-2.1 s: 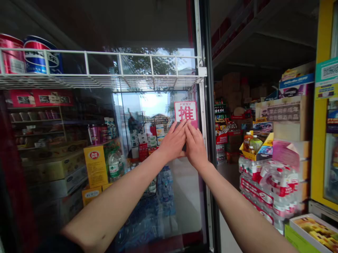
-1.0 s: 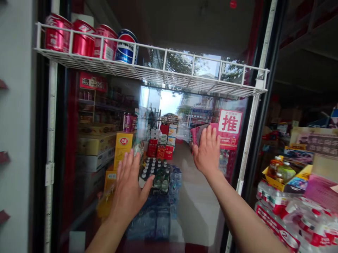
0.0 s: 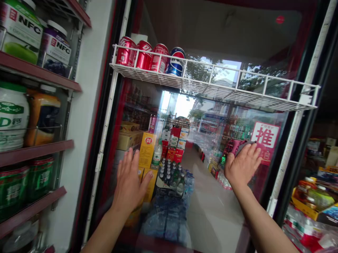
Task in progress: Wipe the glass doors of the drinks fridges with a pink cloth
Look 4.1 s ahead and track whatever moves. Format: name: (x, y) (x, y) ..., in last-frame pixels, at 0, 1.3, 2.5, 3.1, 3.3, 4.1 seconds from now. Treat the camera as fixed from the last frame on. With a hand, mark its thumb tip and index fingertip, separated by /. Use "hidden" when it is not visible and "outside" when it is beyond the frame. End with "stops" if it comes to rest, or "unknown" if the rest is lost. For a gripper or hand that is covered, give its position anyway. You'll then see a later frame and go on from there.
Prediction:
pink cloth: (239, 151) (129, 164) (128, 137) (135, 157) (160, 148) (147, 165)
left hand: (149, 171)/(138, 150) (123, 190)/(113, 166) (119, 194)/(110, 170) (132, 189)/(120, 168) (141, 191)/(129, 169) (146, 196)/(124, 172)
right hand: (228, 153)/(248, 143) (122, 179)/(104, 173) (118, 149)/(112, 135) (125, 166)/(120, 153) (148, 157)/(147, 141) (137, 174)/(133, 161)

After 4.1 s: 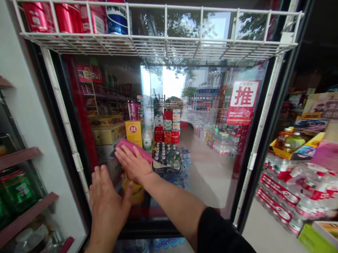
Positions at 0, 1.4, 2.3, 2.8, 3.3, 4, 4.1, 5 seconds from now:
pink cloth: (133, 153) (216, 126) (237, 115) (234, 107) (181, 101) (109, 109) (105, 111) (105, 136)
left hand: (132, 181)/(103, 166) (189, 168)/(172, 149) (190, 151)/(179, 131) (167, 140)/(157, 122) (141, 135)/(131, 119) (106, 137)/(93, 119) (103, 138)/(89, 120) (93, 149)/(80, 133)
right hand: (124, 164)/(116, 152) (203, 132)/(213, 118) (226, 122)/(235, 107) (219, 110)/(234, 96) (168, 111)/(174, 92) (97, 120)/(90, 102) (93, 122)/(85, 106) (94, 155)/(74, 148)

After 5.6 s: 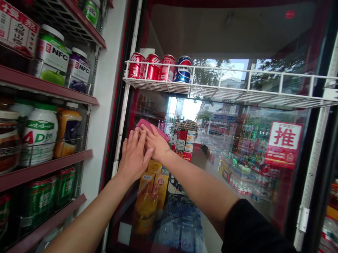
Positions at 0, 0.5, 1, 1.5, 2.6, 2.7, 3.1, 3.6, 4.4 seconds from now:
pink cloth: (152, 132) (194, 135) (239, 138) (275, 143) (249, 157) (240, 155) (279, 175) (244, 168) (214, 157)
left hand: (151, 148)/(144, 131) (191, 148)/(184, 129) (237, 156)/(231, 133) (266, 167)/(260, 145) (241, 180)/(236, 156) (239, 178)/(233, 155) (233, 181)/(228, 157) (209, 183)/(203, 161) (178, 176)/(172, 155)
right hand: (142, 146)/(131, 134) (183, 147)/(178, 133) (224, 150)/(224, 132) (255, 150)/(267, 133) (232, 162)/(245, 148) (225, 164)/(233, 148) (256, 177)/(273, 164) (223, 171)/(241, 159) (201, 165)/(203, 150)

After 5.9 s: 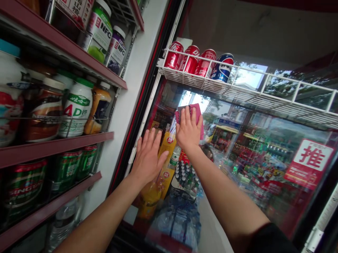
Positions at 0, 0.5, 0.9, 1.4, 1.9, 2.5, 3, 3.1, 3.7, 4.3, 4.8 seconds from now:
pink cloth: (190, 120) (160, 125) (152, 147) (203, 162) (190, 165) (228, 174) (294, 194) (297, 195) (263, 179) (287, 205) (282, 214)
left hand: (166, 150)/(160, 132) (152, 153)/(145, 136) (148, 165)/(141, 149) (170, 180)/(165, 160) (176, 189)/(170, 167) (209, 198)/(201, 173) (236, 208)/(227, 182) (238, 209)/(229, 183) (246, 212)/(233, 184) (250, 221)/(236, 191) (242, 217)/(235, 189)
right hand: (178, 124)/(182, 109) (148, 131)/(148, 116) (142, 156)/(138, 143) (190, 168)/(192, 153) (179, 170)/(180, 155) (213, 179)/(218, 164) (268, 192)/(289, 182) (273, 192)/(298, 185) (246, 183)/(258, 169) (266, 197)/(293, 200) (261, 202)/(284, 201)

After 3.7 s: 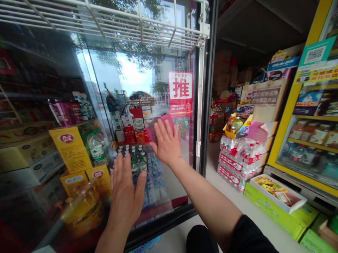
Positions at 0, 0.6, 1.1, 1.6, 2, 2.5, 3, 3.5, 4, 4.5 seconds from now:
pink cloth: (162, 130) (184, 139) (183, 148) (115, 133) (160, 113) (183, 104) (122, 103) (39, 112) outside outside
left hand: (142, 173)/(128, 154) (148, 177)/(134, 158) (142, 179)/(128, 159) (128, 169)/(110, 147) (134, 145)/(121, 122) (103, 155)/(84, 132) (45, 170)/(9, 147) outside outside outside
right hand: (151, 142)/(154, 124) (171, 142)/(188, 133) (170, 148)/(182, 137) (106, 149)/(90, 138) (149, 126)/(150, 105) (170, 111)/(181, 95) (109, 115)/(116, 91) (16, 131)/(8, 98) outside outside

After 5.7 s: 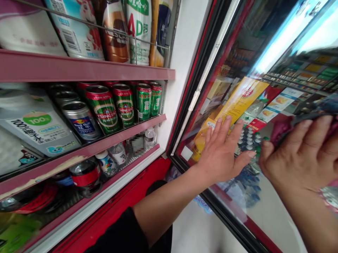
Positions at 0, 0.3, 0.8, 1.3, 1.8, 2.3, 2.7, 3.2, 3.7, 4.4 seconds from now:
pink cloth: (232, 109) (235, 114) (336, 150) outside hidden hidden hidden hidden outside (270, 33)
left hand: (257, 155)/(242, 121) (243, 146)/(229, 116) (288, 169)/(272, 132) outside unknown

